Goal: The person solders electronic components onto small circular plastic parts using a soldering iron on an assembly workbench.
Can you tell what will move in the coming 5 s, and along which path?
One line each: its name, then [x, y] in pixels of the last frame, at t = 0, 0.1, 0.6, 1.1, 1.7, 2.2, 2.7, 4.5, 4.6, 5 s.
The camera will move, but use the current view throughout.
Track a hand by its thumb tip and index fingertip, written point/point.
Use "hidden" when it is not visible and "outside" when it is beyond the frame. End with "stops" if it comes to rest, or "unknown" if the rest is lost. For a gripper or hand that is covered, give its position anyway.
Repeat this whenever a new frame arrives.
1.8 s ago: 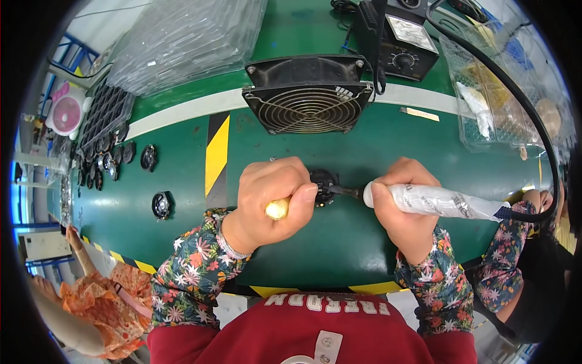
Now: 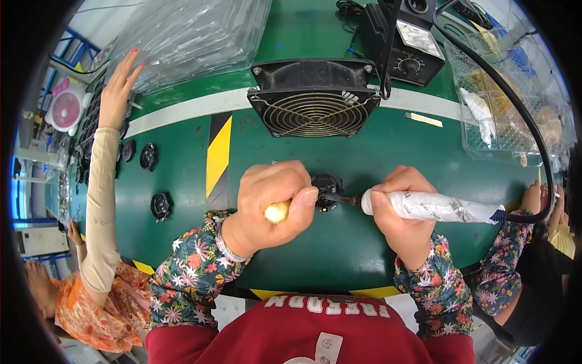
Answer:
soldering iron with white-wrapped handle: [421, 206] [420, 206] [420, 211] [433, 202] [440, 200] [441, 191] [432, 195] [414, 211] [413, 212] [407, 210]
yellow-handled screwdriver: [276, 212] [277, 212] [278, 213] [268, 229] [291, 211] [337, 245] [174, 226] [269, 237] [270, 238] [261, 234]
round black plastic part: [326, 192] [326, 192] [326, 192] [326, 192] [336, 191] [512, 205] hidden hidden hidden hidden
round black plastic part: [161, 206] [161, 206] [161, 206] [161, 206] [161, 206] [161, 206] [161, 210] [312, 197] stops
left hand: [321, 189]/[303, 201] [321, 190]/[303, 202] [322, 192]/[304, 203] [302, 207]/[306, 198] [315, 207]/[322, 189] [357, 237]/[368, 220] [182, 213]/[169, 209] [309, 225]/[298, 216] [310, 226]/[298, 217] [294, 212]/[291, 215]
right hand: [372, 195]/[385, 197] [372, 195]/[385, 199] [368, 198]/[382, 202] [388, 182]/[400, 189] [395, 180]/[406, 182] [402, 171]/[413, 171] [412, 176]/[416, 179] [364, 199]/[377, 197] [363, 199]/[377, 197] [360, 198]/[372, 197]

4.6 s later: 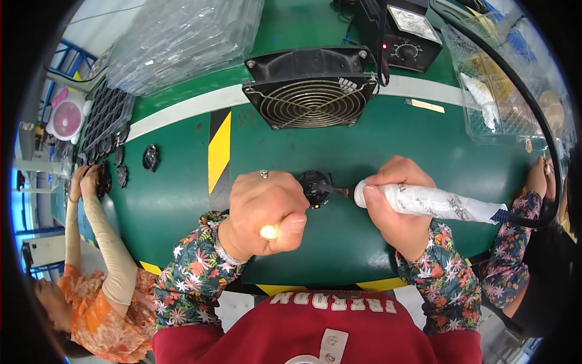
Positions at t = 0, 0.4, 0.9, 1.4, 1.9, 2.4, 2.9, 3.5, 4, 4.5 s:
yellow-handled screwdriver: [269, 232] [261, 228] [258, 222] [257, 223] [257, 226] [261, 224] [264, 224] [267, 224] stops
left hand: [309, 218]/[298, 209] [292, 205]/[290, 208] [291, 201]/[288, 203] [291, 202]/[287, 204] [287, 202]/[288, 206] [294, 203]/[291, 206] [308, 202]/[292, 208] [304, 204]/[294, 205] [307, 200]/[293, 206] [309, 199]/[293, 206]

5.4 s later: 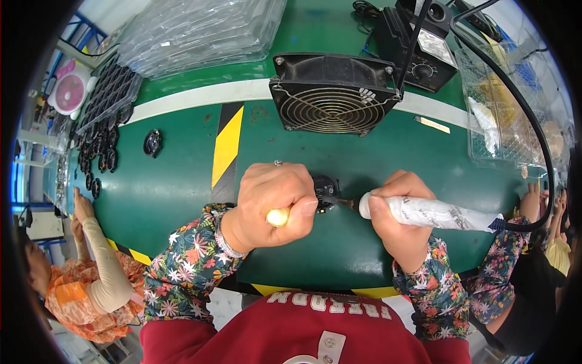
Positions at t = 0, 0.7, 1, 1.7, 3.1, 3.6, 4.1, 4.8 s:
soldering iron with white-wrapped handle: [418, 211] [414, 216] [430, 211] [451, 210] [434, 212] [435, 211] [429, 213] [425, 212]
yellow-handled screwdriver: [278, 217] [278, 221] [257, 237] [367, 251] [290, 222] [297, 219] [300, 220] [294, 222]
round black plastic part: hidden hidden hidden hidden [310, 187] [338, 195] stops
left hand: [323, 199]/[305, 205] [324, 204]/[307, 209] [308, 215]/[301, 210] [380, 254]/[394, 233] [306, 211]/[308, 198] [337, 230]/[323, 199] [337, 243]/[321, 207] [338, 226]/[319, 211]
right hand: [371, 198]/[384, 200] [365, 203]/[377, 203] [384, 194]/[395, 197] [414, 180]/[424, 180] [396, 191]/[407, 193] [390, 192]/[402, 199] [382, 196]/[396, 201] [377, 195]/[391, 200]

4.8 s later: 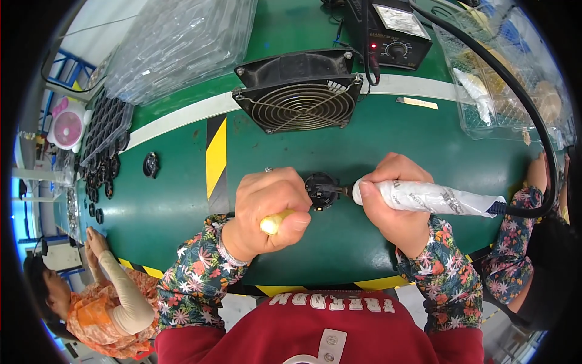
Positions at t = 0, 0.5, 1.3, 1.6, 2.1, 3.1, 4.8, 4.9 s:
left hand: [313, 221]/[303, 209] [316, 211]/[299, 208] [323, 214]/[304, 211] [324, 209]/[304, 209] unknown

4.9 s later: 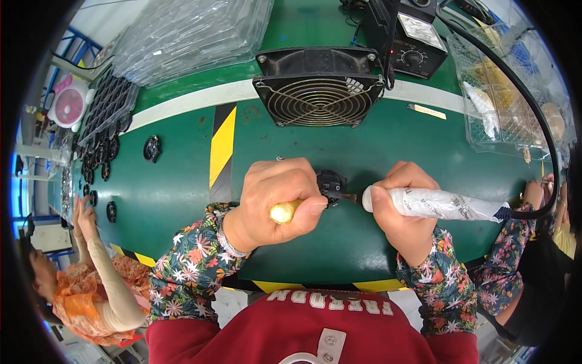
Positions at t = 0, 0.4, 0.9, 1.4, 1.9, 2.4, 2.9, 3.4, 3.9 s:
soldering iron with white-wrapped handle: [421, 202] [421, 203] [439, 190] [460, 177] [440, 172] [443, 161] [438, 176] [432, 192] [432, 199]
yellow-handled screwdriver: [284, 212] [283, 211] [266, 216] [380, 235] [301, 226] [272, 207] [170, 156] [284, 213] [254, 226]
round black plastic part: [152, 148] [152, 148] [152, 148] [152, 148] [152, 148] [152, 148] [161, 146] [317, 189] [325, 201]
right hand: [371, 190]/[388, 196] [372, 189]/[388, 195] [394, 175]/[405, 179] [425, 151]/[435, 156] [404, 153]/[414, 157] [421, 139]/[426, 148] unknown

